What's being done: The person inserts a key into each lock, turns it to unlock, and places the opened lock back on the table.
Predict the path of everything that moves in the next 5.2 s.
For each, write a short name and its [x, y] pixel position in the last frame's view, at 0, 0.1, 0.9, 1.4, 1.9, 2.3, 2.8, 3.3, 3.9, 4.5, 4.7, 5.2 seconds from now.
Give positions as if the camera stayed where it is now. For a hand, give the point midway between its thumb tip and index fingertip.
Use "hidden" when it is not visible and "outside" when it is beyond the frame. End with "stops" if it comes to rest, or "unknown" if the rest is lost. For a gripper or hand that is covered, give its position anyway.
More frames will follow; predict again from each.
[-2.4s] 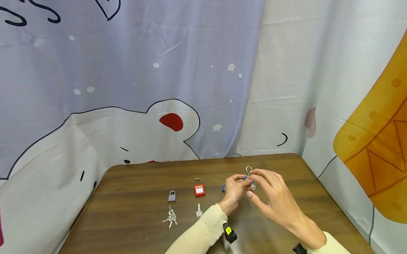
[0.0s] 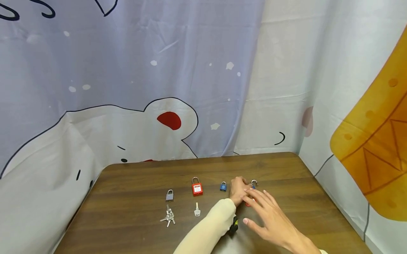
left hand: [246, 183] [247, 180] [236, 169] [224, 172] [212, 179] [205, 184] [205, 188] [204, 191] [204, 194] [204, 198] [208, 201] [216, 201]
right hand: [240, 206] [239, 205] [237, 197] [233, 191] [229, 183] [226, 180] [224, 175] [223, 179] [226, 195] [228, 202] stops

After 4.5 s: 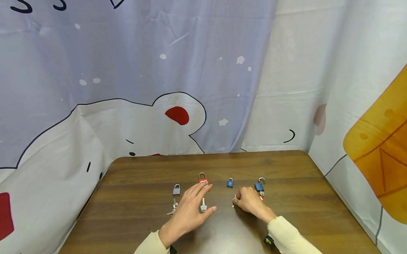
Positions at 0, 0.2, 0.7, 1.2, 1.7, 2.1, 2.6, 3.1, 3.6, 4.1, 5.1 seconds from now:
small silver keys on a ring: [235, 200] [235, 200] [237, 198] [234, 199] [234, 199] [235, 189] [236, 185] [235, 182] [229, 184] [225, 189] [223, 191]
left hand: [212, 195] [215, 198] [223, 198] [224, 199] [222, 197] [224, 188] [225, 184] [223, 179] [220, 181] [218, 185] [218, 187]
right hand: [234, 199] [235, 199] [235, 200] [236, 201] [234, 198] [237, 192] [235, 186] [233, 184] [230, 187] [226, 190] [218, 190]

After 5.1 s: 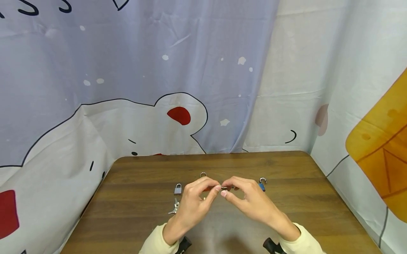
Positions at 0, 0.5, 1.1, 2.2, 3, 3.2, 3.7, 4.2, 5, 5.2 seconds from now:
small blue padlock: [231, 183] [231, 183] [231, 183] [231, 183] [232, 180] [232, 181] [234, 182] [235, 182] [232, 172] [231, 169]
small silver keys on a ring: [224, 188] [222, 188] [226, 182] [242, 179] [242, 185] [242, 185] [246, 189] [247, 190] [244, 183] [244, 179]
left hand: [218, 186] [218, 186] [220, 180] [228, 168] [230, 180] [230, 181] [230, 183] [231, 184] [231, 173] [230, 170]
right hand: [219, 189] [220, 189] [227, 185] [242, 181] [242, 187] [243, 188] [246, 192] [247, 193] [244, 185] [243, 183]

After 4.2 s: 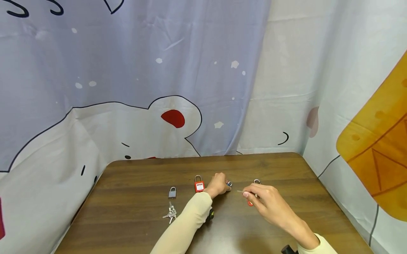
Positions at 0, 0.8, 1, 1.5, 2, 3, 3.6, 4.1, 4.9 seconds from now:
small blue padlock: [229, 184] [225, 174] [224, 171] [215, 167] [209, 164] [201, 168] [204, 169] [205, 172] [209, 175]
small silver keys on a ring: [240, 191] [238, 184] [237, 180] [234, 177] [225, 175] [210, 178] [211, 178] [211, 180] [214, 180]
left hand: [225, 186] [225, 175] [224, 172] [216, 166] [209, 165] [198, 168] [201, 169] [201, 172] [205, 175]
right hand: [240, 194] [237, 187] [237, 184] [232, 180] [224, 179] [210, 181] stops

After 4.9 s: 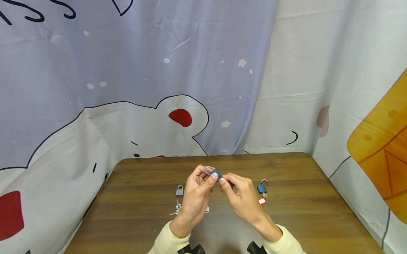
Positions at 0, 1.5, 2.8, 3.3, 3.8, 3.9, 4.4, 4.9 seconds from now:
small blue padlock: [215, 174] [215, 176] [217, 182] [221, 190] [221, 193] stops
small silver keys on a ring: [221, 179] [221, 183] [219, 193] [221, 202] [222, 205] [222, 206] [217, 203] [212, 200]
left hand: [212, 174] [213, 175] [218, 182] [223, 190] [223, 193] [223, 194] [221, 193] [219, 193]
right hand: [217, 182] [217, 184] [223, 179] [222, 187] [222, 191] [222, 191] [223, 188] [226, 189]

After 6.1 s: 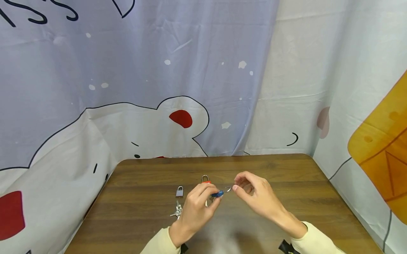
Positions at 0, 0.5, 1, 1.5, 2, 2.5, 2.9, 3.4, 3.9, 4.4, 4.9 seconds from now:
small blue padlock: [219, 194] [221, 186] [226, 180] [229, 178] [232, 182] [237, 185] [237, 185] [237, 187] [237, 187] [237, 187] hidden
small silver keys on a ring: [212, 200] [218, 196] [224, 192] [231, 190] [233, 192] [237, 196] [237, 195] [239, 194] [239, 194] hidden hidden
left hand: [218, 192] [223, 186] [226, 180] [230, 179] [232, 182] [236, 186] [235, 186] [232, 183] [229, 180] [218, 180] [206, 185]
right hand: [231, 183] [231, 187] [230, 206] [229, 223] [227, 229] [229, 229] [231, 229] [231, 230] [229, 221] [222, 203] [215, 191]

